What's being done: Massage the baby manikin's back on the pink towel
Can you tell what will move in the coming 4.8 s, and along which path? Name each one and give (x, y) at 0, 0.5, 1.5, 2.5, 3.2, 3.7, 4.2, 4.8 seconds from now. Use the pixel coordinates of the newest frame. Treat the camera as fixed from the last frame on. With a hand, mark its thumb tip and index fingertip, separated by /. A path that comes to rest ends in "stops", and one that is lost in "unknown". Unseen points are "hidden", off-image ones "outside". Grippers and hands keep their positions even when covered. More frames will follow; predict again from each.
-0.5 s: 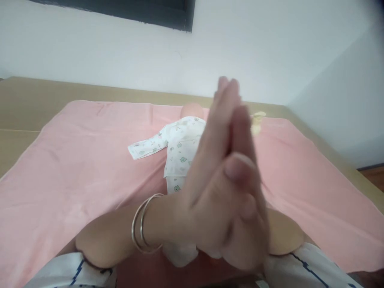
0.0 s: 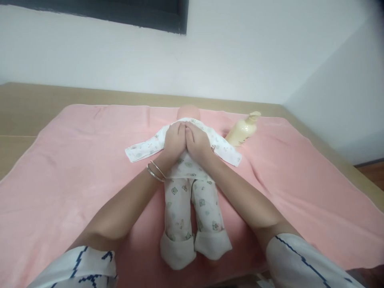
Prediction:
left hand: (182, 124)/(189, 128) (184, 131)/(183, 124) (179, 133)/(181, 126) (178, 133)/(181, 127) (177, 132)/(181, 127) (189, 139)/(188, 129) (182, 134)/(181, 127) (181, 129)/(181, 130)
right hand: (187, 127)/(177, 125) (190, 130)/(188, 121) (189, 132)/(190, 122) (181, 147)/(182, 132) (181, 146)/(180, 132) (191, 131)/(193, 122) (187, 133)/(185, 125) (189, 139)/(196, 135)

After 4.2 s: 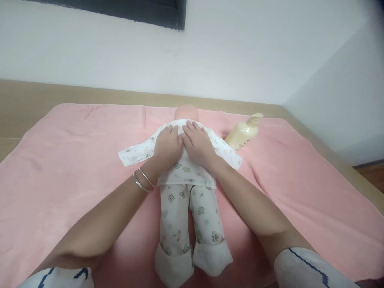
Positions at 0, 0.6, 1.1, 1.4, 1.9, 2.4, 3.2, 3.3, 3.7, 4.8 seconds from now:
left hand: (180, 136)/(179, 129) (178, 131)/(179, 132) (178, 132)/(179, 129) (179, 133)/(177, 129) (181, 137)/(184, 135) (180, 135)/(179, 132) (178, 135)/(179, 137) (179, 135)/(179, 134) (180, 136)/(179, 131) (179, 135)/(177, 128)
right hand: (185, 135)/(182, 127) (187, 142)/(195, 137) (188, 135)/(192, 125) (189, 136)/(193, 124) (189, 138)/(194, 126) (186, 144)/(190, 131) (183, 149)/(189, 136) (185, 144)/(190, 131) (187, 134)/(194, 129) (186, 135)/(194, 126)

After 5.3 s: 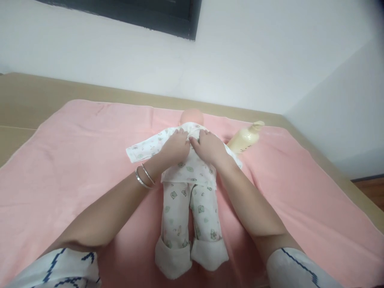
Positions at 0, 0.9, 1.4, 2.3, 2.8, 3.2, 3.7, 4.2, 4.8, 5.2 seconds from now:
left hand: (186, 141)/(189, 143) (189, 144)/(193, 147) (186, 137)/(184, 128) (186, 140)/(186, 139) (187, 138)/(188, 142) (187, 138)/(185, 133) (190, 144)/(189, 149) (188, 135)/(192, 135) (187, 135)/(188, 127) (186, 135)/(187, 127)
right hand: (192, 137)/(199, 136) (195, 136)/(199, 135) (193, 142)/(196, 144) (193, 136)/(196, 129) (194, 141)/(199, 132) (195, 144)/(195, 142) (196, 134)/(196, 134) (192, 143)/(197, 137) (194, 139)/(196, 138) (192, 135)/(195, 130)

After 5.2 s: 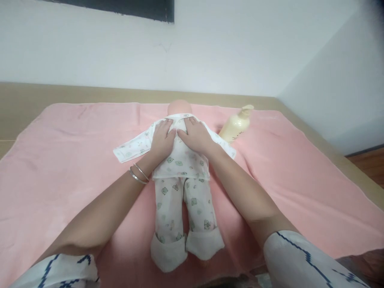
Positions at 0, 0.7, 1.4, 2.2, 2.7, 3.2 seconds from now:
left hand: (173, 129)/(174, 121) (171, 128)/(173, 121) (171, 127)/(173, 121) (174, 130)/(174, 121) (170, 120)/(167, 128) (236, 70)/(242, 97)
right hand: (179, 129)/(183, 123) (182, 127)/(181, 114) (183, 125)/(177, 113) (187, 125)/(182, 117) (269, 75)/(258, 63) (240, 82)/(227, 93)

